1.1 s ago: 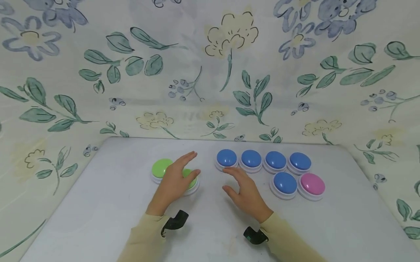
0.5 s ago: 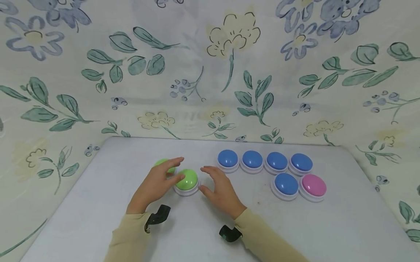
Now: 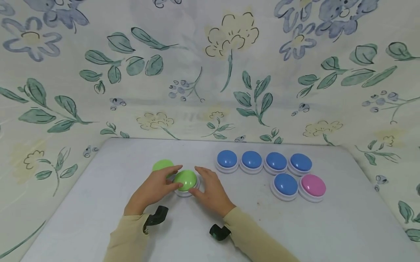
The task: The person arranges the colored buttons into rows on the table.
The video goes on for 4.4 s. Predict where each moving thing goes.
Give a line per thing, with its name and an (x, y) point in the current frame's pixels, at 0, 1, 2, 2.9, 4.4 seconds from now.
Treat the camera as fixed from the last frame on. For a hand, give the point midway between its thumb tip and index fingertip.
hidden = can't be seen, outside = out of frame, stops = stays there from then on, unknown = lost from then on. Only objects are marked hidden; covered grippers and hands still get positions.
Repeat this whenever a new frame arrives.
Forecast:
green button with white base: (186, 182) (185, 182) (187, 180) (213, 183) (247, 184)
left hand: (173, 175) (174, 179) (177, 178) (201, 181) (234, 182)
right hand: (183, 177) (177, 179) (180, 178) (204, 180) (236, 181)

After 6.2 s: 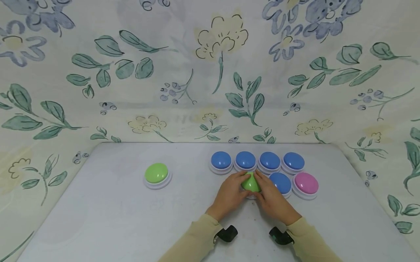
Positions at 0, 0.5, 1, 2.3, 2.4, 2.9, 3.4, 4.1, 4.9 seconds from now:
right hand: (242, 181) (242, 180) (229, 176) (187, 172) (184, 171) (171, 168) (157, 168) (151, 170) (150, 171)

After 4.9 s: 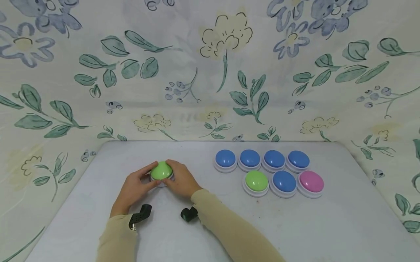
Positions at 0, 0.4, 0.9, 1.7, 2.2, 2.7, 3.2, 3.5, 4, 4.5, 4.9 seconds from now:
green button with white base: (161, 173) (163, 174) (166, 173) (175, 173) (183, 173) (190, 173) (197, 175) (201, 176) (210, 177) (219, 179) (224, 181)
left hand: (150, 171) (152, 172) (155, 171) (165, 171) (171, 171) (179, 171) (185, 173) (189, 175) (198, 175) (207, 178) (212, 178)
right hand: (155, 169) (156, 170) (160, 169) (169, 169) (176, 170) (184, 170) (190, 172) (194, 173) (203, 173) (212, 176) (217, 177)

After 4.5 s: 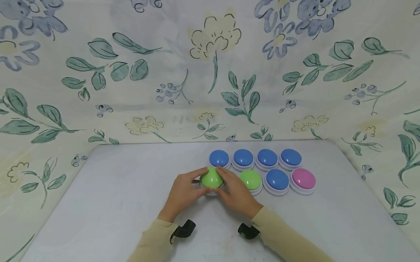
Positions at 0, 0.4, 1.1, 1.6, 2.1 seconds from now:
green button with white base: (212, 180) (217, 181) (219, 182) stops
left hand: (200, 179) (205, 179) (208, 180) stops
right hand: (205, 177) (210, 178) (213, 178) stops

